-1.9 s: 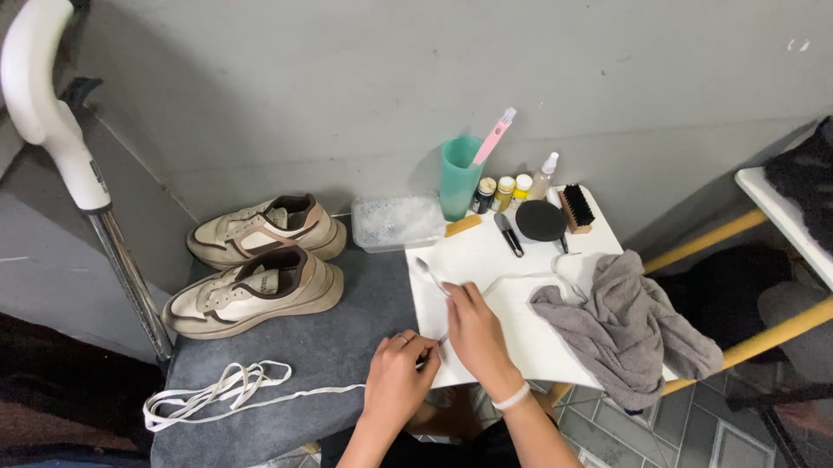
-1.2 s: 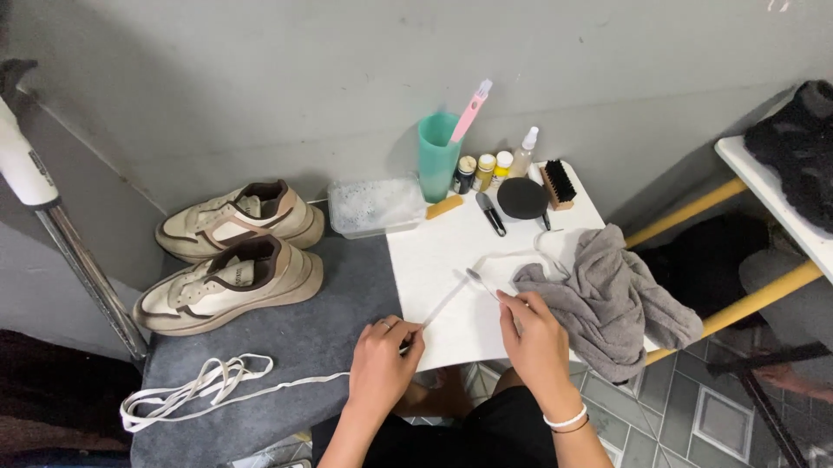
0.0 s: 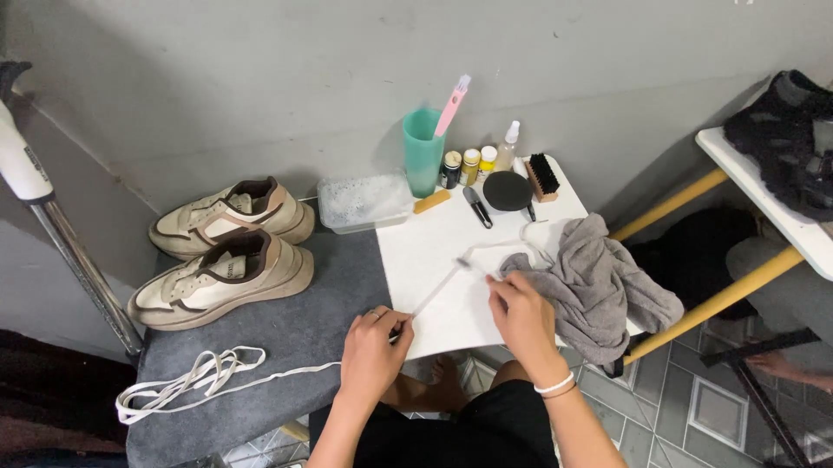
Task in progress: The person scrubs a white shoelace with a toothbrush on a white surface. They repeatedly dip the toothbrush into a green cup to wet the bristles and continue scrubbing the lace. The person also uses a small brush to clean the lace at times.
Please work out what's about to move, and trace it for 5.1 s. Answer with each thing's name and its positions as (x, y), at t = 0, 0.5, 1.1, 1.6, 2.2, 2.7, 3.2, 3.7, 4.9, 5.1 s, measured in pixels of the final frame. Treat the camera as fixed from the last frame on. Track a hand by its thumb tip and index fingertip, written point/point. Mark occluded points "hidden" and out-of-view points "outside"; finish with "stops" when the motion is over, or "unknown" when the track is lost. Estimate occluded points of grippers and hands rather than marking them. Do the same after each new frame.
white and gray toothbrush: (487, 276) (479, 248) (474, 257) (457, 296) (478, 279) (457, 296) (447, 304) (485, 249) (501, 222) (506, 225)
left hand: (407, 324)/(407, 326) (412, 327)/(408, 315) (397, 315)/(398, 323) (410, 333)/(408, 317) (408, 331)/(405, 326) (408, 332)/(405, 324) (407, 334)/(404, 327) (406, 332)/(405, 321) (397, 316)/(404, 309) (411, 317)/(413, 309)
right hand: (494, 293)/(489, 281) (491, 256)/(478, 244) (488, 254)/(479, 252) (464, 308)/(460, 285) (483, 291)/(479, 286) (461, 312)/(457, 298) (453, 322)/(445, 307) (490, 262)/(486, 248) (515, 230)/(511, 223) (518, 233)/(512, 227)

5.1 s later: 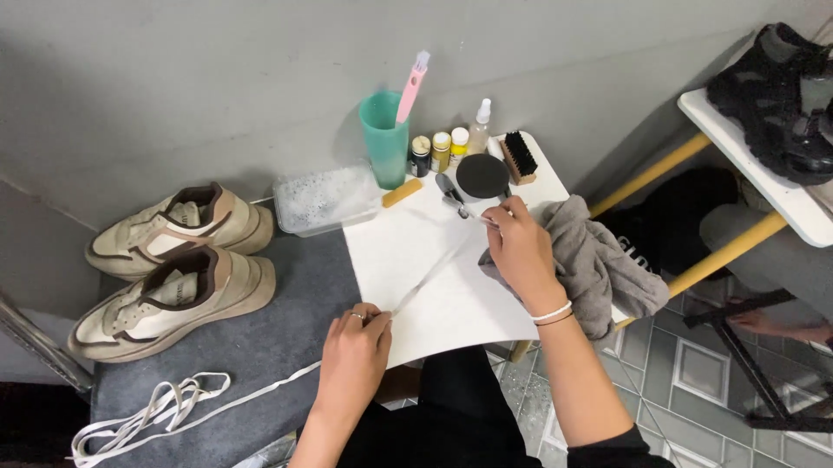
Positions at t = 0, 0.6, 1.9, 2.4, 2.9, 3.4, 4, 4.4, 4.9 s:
white and gray toothbrush: (480, 217) (484, 263) (468, 258) (447, 242) (414, 248) (444, 225) (443, 226) (405, 248) (456, 285)
white shoelace: (396, 309) (403, 304) (420, 283) (411, 289) stops
gray towel: (588, 264) (588, 264) (574, 262) (567, 260) (550, 257) (560, 257) (562, 256) (547, 257) (550, 257)
left hand: (384, 325)/(386, 316) (399, 337)/(397, 327) (398, 306)/(404, 303) (402, 306)/(404, 314) (402, 309)/(406, 314) (402, 310)/(409, 314) (403, 311)/(409, 316) (400, 310)/(407, 313) (399, 309)/(405, 296)
right hand: (493, 225)/(487, 218) (487, 279)/(484, 260) (464, 280)/(459, 274) (449, 258)/(452, 251) (419, 261)/(421, 257) (439, 238)/(439, 232) (445, 237)/(443, 234) (411, 259)/(410, 257) (456, 303)/(459, 299)

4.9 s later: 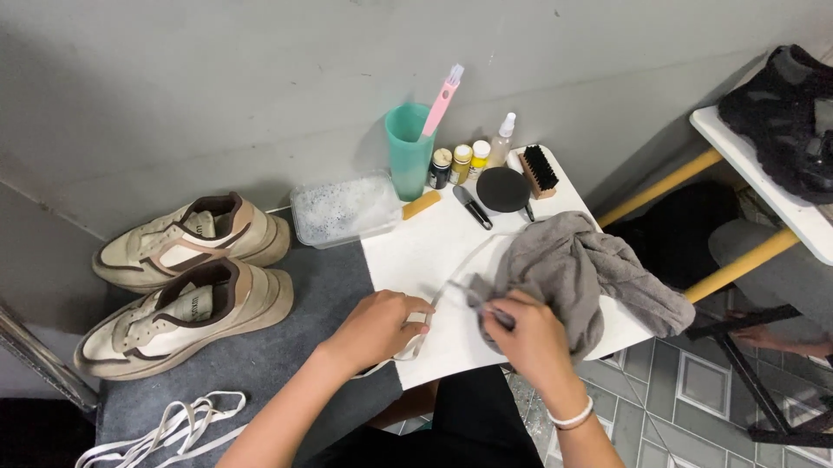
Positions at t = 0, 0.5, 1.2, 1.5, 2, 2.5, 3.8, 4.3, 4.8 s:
white and gray toothbrush: (479, 302) (548, 280) (471, 278) (482, 271) (485, 282) (492, 283) (449, 253) (377, 197) (374, 197)
gray towel: (579, 276) (599, 271) (598, 282) stops
right hand: (481, 321)/(482, 315) (546, 303)/(558, 289) (465, 284)/(458, 280) (467, 284)/(447, 283) (463, 298)/(448, 288) (467, 309)/(446, 285) (453, 266)/(443, 247) (395, 199)/(394, 214) (392, 204)/(395, 215)

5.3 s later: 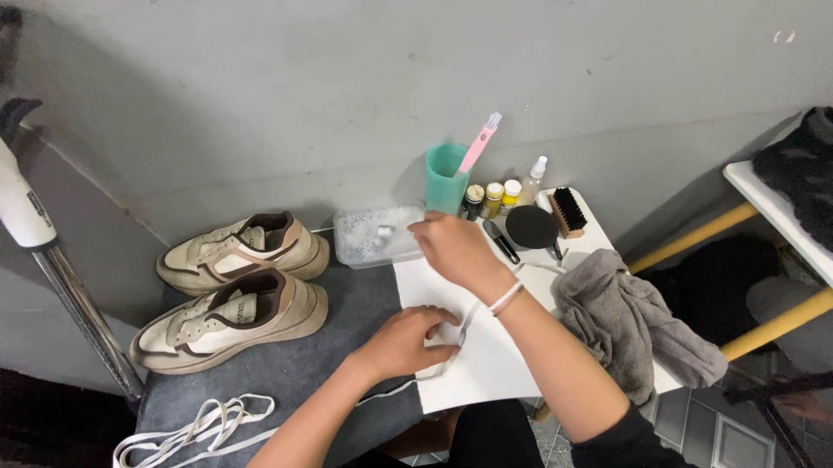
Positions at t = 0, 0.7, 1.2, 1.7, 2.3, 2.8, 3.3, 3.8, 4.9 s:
white and gray toothbrush: (409, 230) (512, 321) (502, 329) (492, 339) (496, 340) (499, 331) (496, 343) (502, 327) (493, 342)
left hand: (451, 348)/(455, 323) (455, 338)/(464, 313) (454, 352)/(470, 317) (450, 360)/(466, 314) (449, 361)/(468, 314) (451, 361)/(475, 315) (451, 362)/(474, 314) (450, 364)/(467, 314) (450, 362)/(475, 314)
right hand: (423, 238)/(416, 242) (526, 337)/(514, 318) (521, 340)/(507, 333) (512, 350)/(499, 347) (510, 355)/(497, 353) (511, 348)/(498, 334) (506, 356)/(493, 347) (514, 344)/(505, 341) (504, 359)/(492, 346)

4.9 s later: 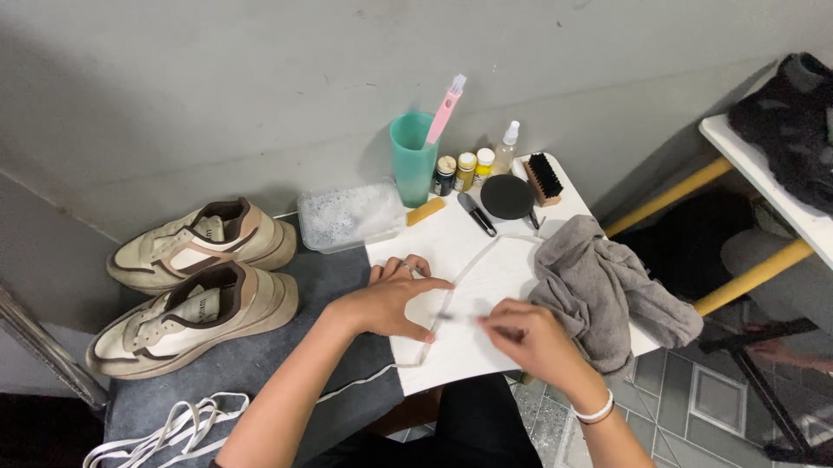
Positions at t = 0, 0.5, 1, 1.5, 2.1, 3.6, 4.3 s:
white and gray toothbrush: (474, 319) (482, 306) (477, 317) (482, 305) (484, 302) (479, 310) (478, 310)
right hand: (485, 334)/(473, 322) (492, 320)/(482, 308) (493, 333)/(480, 332) (495, 324)/(483, 321) (497, 319)/(486, 318) (490, 322)/(479, 310) (490, 323)/(480, 314)

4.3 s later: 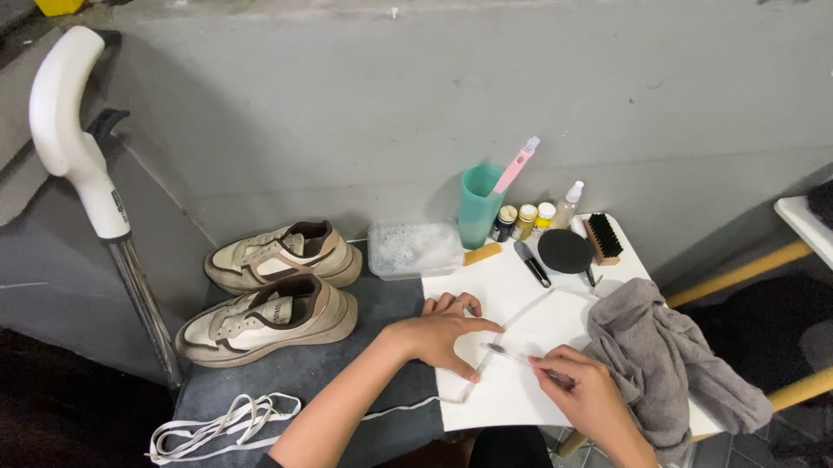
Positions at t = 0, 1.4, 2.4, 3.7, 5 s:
right hand: (536, 373)/(526, 363) (532, 381)/(521, 367) (536, 387)/(523, 384) (539, 384)/(527, 381) (538, 381)/(527, 377)

